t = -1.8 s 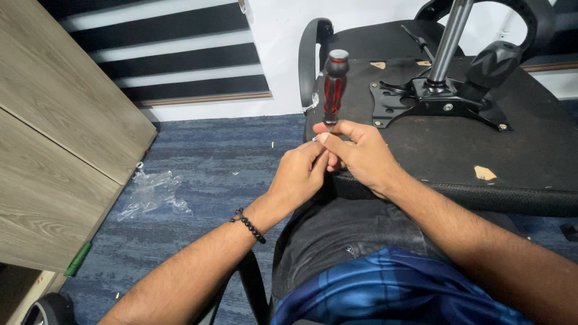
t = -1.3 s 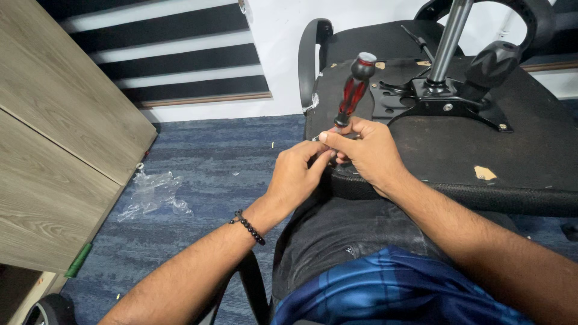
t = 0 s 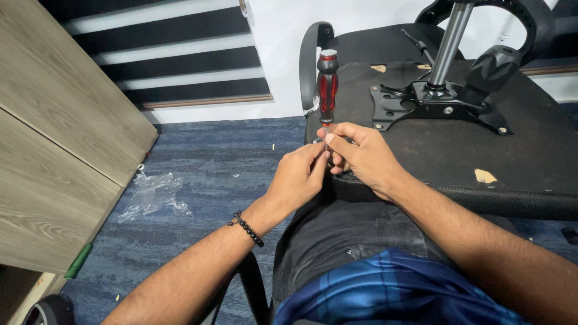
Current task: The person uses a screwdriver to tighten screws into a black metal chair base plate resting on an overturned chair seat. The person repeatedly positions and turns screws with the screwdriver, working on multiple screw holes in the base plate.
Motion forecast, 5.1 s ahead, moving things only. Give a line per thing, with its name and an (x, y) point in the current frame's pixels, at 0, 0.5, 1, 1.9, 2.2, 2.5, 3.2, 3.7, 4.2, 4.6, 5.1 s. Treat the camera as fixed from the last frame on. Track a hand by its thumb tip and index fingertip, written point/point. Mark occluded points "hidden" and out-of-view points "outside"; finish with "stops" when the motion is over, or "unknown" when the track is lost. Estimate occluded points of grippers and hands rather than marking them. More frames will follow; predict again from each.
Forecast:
red and black screwdriver: (327, 95) (327, 96) (331, 94) (336, 104) (322, 98) (322, 101) (330, 99) (336, 95) (349, 97) (338, 97) (326, 105)
left hand: (325, 155)/(327, 153) (328, 154)/(328, 149) (328, 153)/(328, 152) (333, 158)/(327, 154) (328, 159)/(324, 157) (328, 159)/(326, 156) (328, 156)/(326, 156) (334, 157)/(328, 152) (333, 161)/(331, 155) (330, 170)/(328, 155) (332, 165)/(328, 155)
right hand: (328, 137)/(318, 138) (326, 138)/(324, 138) (326, 136)/(327, 135) (324, 136)/(329, 126) (323, 140)/(318, 134) (324, 141)/(317, 139) (325, 142)/(318, 136) (330, 140)/(329, 139) (331, 139)/(327, 132) (332, 142)/(324, 132) (326, 143)/(320, 139)

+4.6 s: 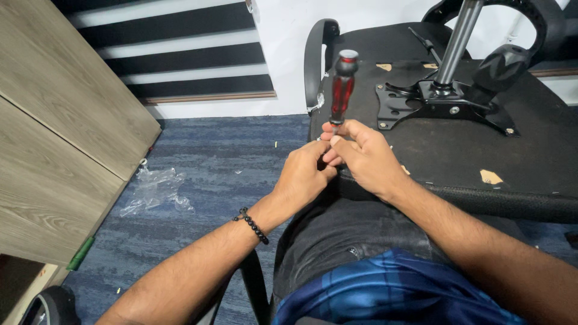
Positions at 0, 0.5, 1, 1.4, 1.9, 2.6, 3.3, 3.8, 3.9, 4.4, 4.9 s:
red and black screwdriver: (341, 96) (329, 104) (330, 102) (326, 103) (329, 102) (335, 100) (328, 96) (338, 94) (341, 93) (341, 97) (351, 97)
left hand: (332, 169)/(330, 154) (334, 163)/(329, 154) (334, 161)/(329, 154) (336, 158)/(326, 157) (335, 157)/(325, 159) (333, 152)/(334, 155) (336, 159)/(325, 161) (334, 163)/(325, 160) (332, 162)/(326, 160) (337, 163)/(324, 164) (334, 161)/(334, 156)

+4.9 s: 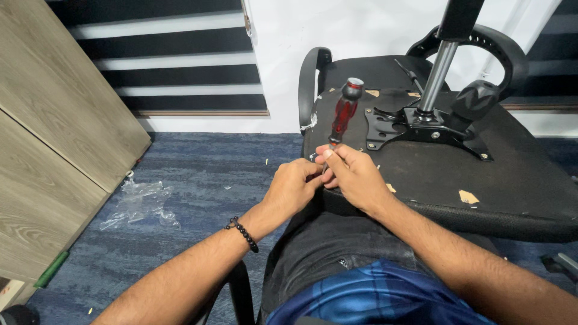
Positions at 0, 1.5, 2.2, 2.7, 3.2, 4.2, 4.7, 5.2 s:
red and black screwdriver: (343, 117) (328, 120) (329, 118) (329, 115) (340, 115) (350, 120) (333, 116) (329, 115)
left hand: (326, 177)/(326, 172) (326, 179)/(314, 177) (327, 177)/(319, 174) (319, 176)/(323, 171) (320, 179)/(320, 171) (324, 176)/(317, 180) stops

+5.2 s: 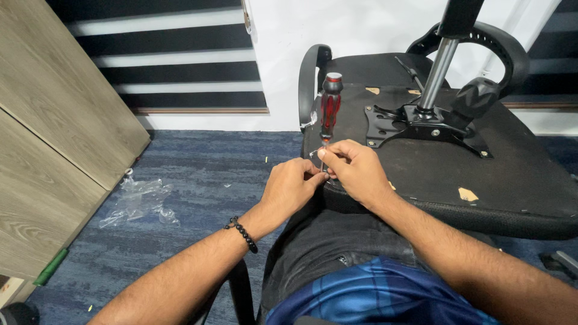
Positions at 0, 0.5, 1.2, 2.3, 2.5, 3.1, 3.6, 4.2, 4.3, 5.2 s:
red and black screwdriver: (330, 113) (349, 114) (341, 122) (362, 104) (357, 107) (369, 110) (377, 106) (385, 104) (387, 103) (414, 100)
long metal screw: hidden hidden hidden (348, 157) (351, 155) (358, 152) (363, 157) (368, 159) stops
left hand: (327, 176)/(316, 177) (327, 176)/(317, 178) (328, 169)/(327, 167) (345, 173)/(334, 150) (361, 190)/(359, 161) (360, 171)/(361, 161) (355, 163)/(361, 158) (350, 190)/(369, 179) (352, 194)/(369, 184) (386, 199)/(398, 198)
right hand: (322, 153)/(320, 156) (326, 153)/(333, 159) (329, 144)/(329, 121) (349, 125)/(354, 115) (346, 129)/(359, 112) (359, 131)/(363, 125) (365, 128)/(367, 120) (372, 125)/(369, 120) (374, 124)/(371, 120) (399, 119)/(401, 116)

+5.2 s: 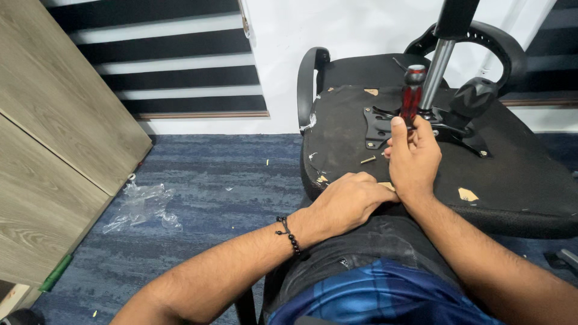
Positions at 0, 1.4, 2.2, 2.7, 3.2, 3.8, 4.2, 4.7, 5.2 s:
red and black screwdriver: (410, 103) (419, 101) (416, 98) (415, 99) (414, 99) (413, 99) (413, 96) (393, 108) (391, 111)
left hand: (384, 201)/(397, 199) (394, 189)/(390, 182) (389, 183)/(382, 178) (390, 184)/(383, 177) (387, 181)/(377, 174) (389, 188)/(383, 182) (390, 187)/(380, 180) (384, 185)/(377, 177) (380, 185)/(380, 176)
right hand: (396, 122)/(398, 119) (405, 117)/(400, 120) (402, 117)/(400, 117) (401, 118)/(398, 118) (400, 118)/(397, 121) (398, 118)/(394, 122) (396, 115)/(396, 112) (373, 125)/(386, 110) (371, 126)/(385, 105)

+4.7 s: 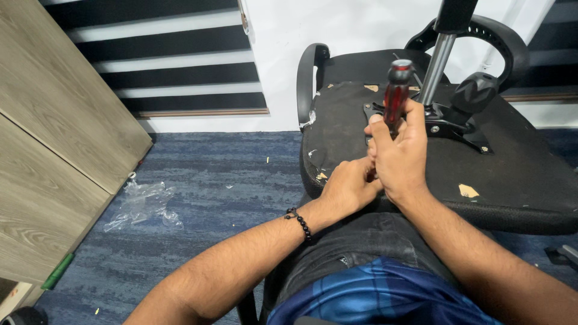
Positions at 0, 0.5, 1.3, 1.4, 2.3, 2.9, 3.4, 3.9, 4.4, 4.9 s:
red and black screwdriver: (395, 103) (392, 106) (402, 103) (402, 102) (368, 109) (386, 104) (385, 103) (386, 105) (395, 102) (393, 106)
right hand: (374, 120)/(387, 105) (373, 121)/(386, 100) (381, 118)/(394, 98) (382, 119)/(394, 100) (362, 128)/(373, 120) (385, 118)/(374, 118) (386, 116)/(379, 123) (373, 123)/(388, 120) (395, 115)/(382, 118) (375, 121)/(391, 122)

